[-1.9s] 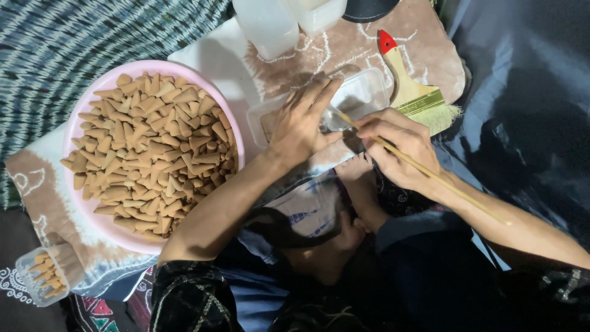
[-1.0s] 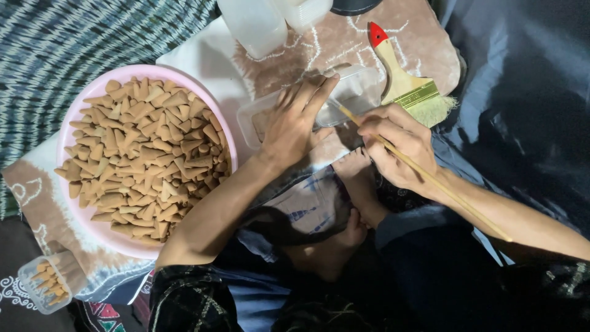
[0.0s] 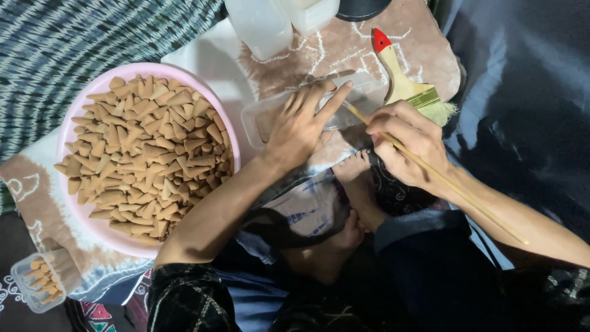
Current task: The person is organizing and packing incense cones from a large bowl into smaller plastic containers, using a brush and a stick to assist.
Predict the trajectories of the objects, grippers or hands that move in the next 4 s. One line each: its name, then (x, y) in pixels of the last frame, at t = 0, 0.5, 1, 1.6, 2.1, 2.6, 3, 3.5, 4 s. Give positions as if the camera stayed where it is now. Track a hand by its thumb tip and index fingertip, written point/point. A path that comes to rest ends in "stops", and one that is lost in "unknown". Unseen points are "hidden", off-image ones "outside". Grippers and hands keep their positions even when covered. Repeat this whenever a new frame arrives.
thin long wooden paintbrush: (431, 172) (423, 174) (422, 173) (414, 168) (406, 173) (416, 169) (420, 172) (404, 171) (432, 172)
left hand: (332, 126)/(346, 88) (328, 129)/(345, 82) (332, 133)/(340, 83) (333, 132)/(343, 80) (332, 132)/(344, 80) (333, 133)/(345, 79) (332, 132)/(344, 79) (333, 130)/(342, 79) (341, 130)/(334, 60)
right hand: (378, 132)/(368, 136) (377, 137)/(365, 143) (379, 138)/(370, 142) (387, 128)/(380, 129) (376, 134)/(375, 134) (380, 128)/(373, 127) (382, 130)/(373, 129) (372, 134)/(366, 134) (380, 130)/(370, 129)

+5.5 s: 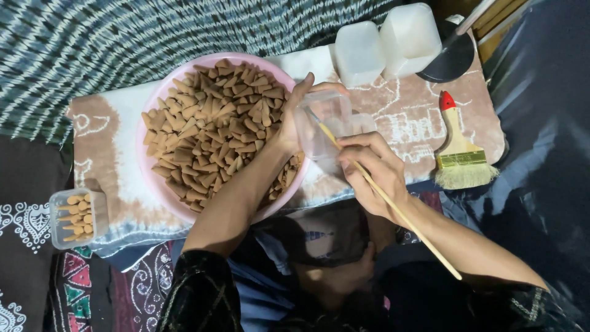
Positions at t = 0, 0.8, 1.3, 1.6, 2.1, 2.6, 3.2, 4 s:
clear empty plastic container: (324, 124) (323, 122) (323, 126) (323, 125) (332, 129) stops
thin long wooden paintbrush: (382, 193) (421, 195) (423, 196) (428, 195) (404, 196) (412, 216) (423, 216) (418, 225)
left hand: (312, 74)/(351, 90) (317, 84)/(346, 90) (312, 80)/(344, 94) (309, 78)/(344, 95) (325, 93)/(350, 95) (324, 94)/(352, 98) (301, 81)/(346, 94) (302, 83)/(349, 97)
right hand: (349, 157)/(340, 160) (368, 160)/(359, 162) (366, 162)/(359, 167) (365, 162)/(356, 166) (360, 156)/(351, 157) (363, 172)/(354, 177) (370, 173)/(362, 178) (366, 182)/(359, 187)

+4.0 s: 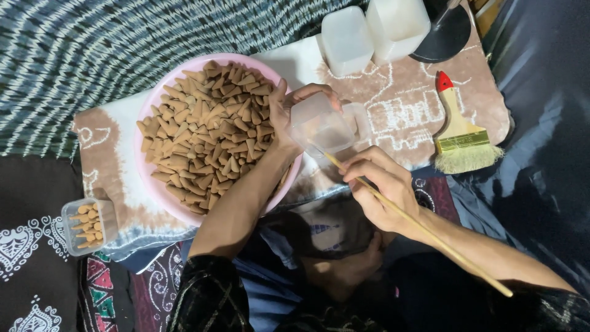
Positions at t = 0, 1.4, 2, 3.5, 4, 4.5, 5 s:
clear empty plastic container: (322, 124) (332, 121) (347, 109) (354, 110) (349, 113) (344, 114) (344, 116)
thin long wooden paintbrush: (407, 217) (416, 203) (417, 207) (438, 173) (431, 178) (431, 172) (425, 180)
left hand: (285, 80)/(335, 90) (298, 79)/(345, 88) (315, 64)/(357, 75) (357, 80)/(368, 81) (348, 81)/(364, 85) (324, 73)/(358, 88) (327, 79)/(363, 89)
right hand: (353, 176)/(346, 182) (365, 164)/(360, 170) (382, 165)/(373, 170) (382, 146)/(375, 149) (379, 147)/(372, 150) (383, 141)/(376, 144) (380, 148)/(373, 152)

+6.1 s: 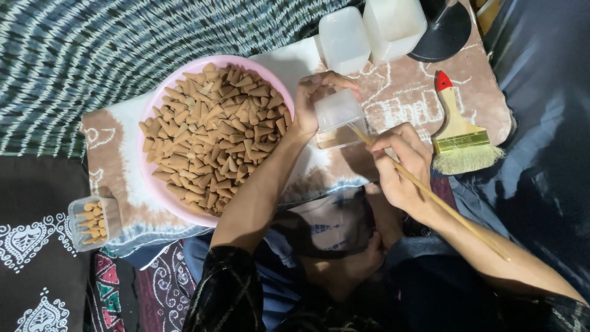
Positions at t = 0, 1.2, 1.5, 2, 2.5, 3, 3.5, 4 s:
thin long wooden paintbrush: (425, 189) (405, 181) (406, 183) (417, 189) (406, 186) (407, 185) (400, 193) (401, 204)
left hand: (322, 80)/(360, 85) (311, 74)/(352, 80) (314, 72)/(351, 77) (313, 76)/(353, 83) (311, 79)/(353, 86) (309, 77)/(353, 88) (303, 73)/(347, 85) (306, 74)/(352, 86)
right hand: (381, 150)/(373, 155) (376, 141)/(366, 144) (368, 147)/(362, 150) (370, 158)/(364, 162) (362, 150)/(356, 150) (366, 149)/(358, 152) (358, 158)/(352, 162) (359, 165)/(353, 169)

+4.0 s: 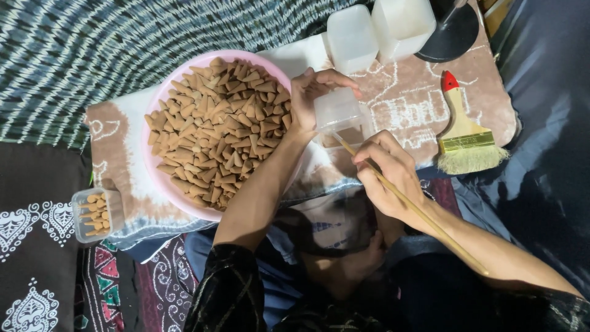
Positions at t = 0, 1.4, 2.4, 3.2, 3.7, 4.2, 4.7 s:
clear empty plastic container: (338, 112) (336, 110) (337, 113) (336, 110) (316, 79) (296, 67) (325, 78)
thin long wooden paintbrush: (407, 202) (416, 193) (424, 190) (420, 194) (461, 177) (408, 141) (457, 117)
left hand: (314, 70)/(359, 84) (312, 67)/(355, 78) (310, 67)/(356, 81) (308, 64)/(353, 78) (275, 55)/(304, 49) (250, 52)/(282, 42) (281, 52)/(305, 61)
right hand: (365, 162)/(359, 167) (373, 155)/(365, 157) (371, 148)/(365, 153) (369, 153)/(363, 158) (408, 123)/(407, 122) (427, 131)/(384, 133) (454, 117)/(451, 113)

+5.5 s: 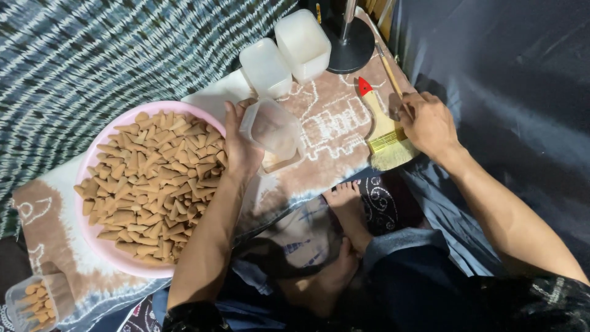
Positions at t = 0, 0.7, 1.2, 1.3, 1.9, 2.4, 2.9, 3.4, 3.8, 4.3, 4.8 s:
clear empty plastic container: (271, 128) (300, 135) (329, 142) (328, 144) (318, 156) (318, 156) (318, 156) (318, 156) (318, 156) (318, 156) hidden
wide paintbrush with red-tipped handle: (383, 126) (383, 126) (383, 126) (383, 126) (387, 127) (413, 97) (243, 132) (283, 119) (345, 99) (340, 119) (326, 132)
brown incense cone: hidden hidden hidden hidden hidden hidden hidden hidden (235, 161) (285, 147) (263, 137)
left hand: (223, 102)/(254, 103) (257, 109)/(287, 109) outside outside outside (200, 211)/(191, 204) (207, 202)/(200, 200) (190, 202)/(187, 195) (241, 165)/(241, 155) (288, 154)/(283, 139) (270, 145)/(263, 131)
right hand: (402, 116)/(403, 106) (309, 174)/(325, 103) (345, 165)/(332, 117) (354, 160)/(334, 115) (373, 137)/(392, 115) (392, 84)/(397, 73) (218, 131)/(217, 128) (261, 143)/(262, 136) (311, 121)/(319, 115) (291, 135)/(300, 120) (286, 149)/(294, 139)

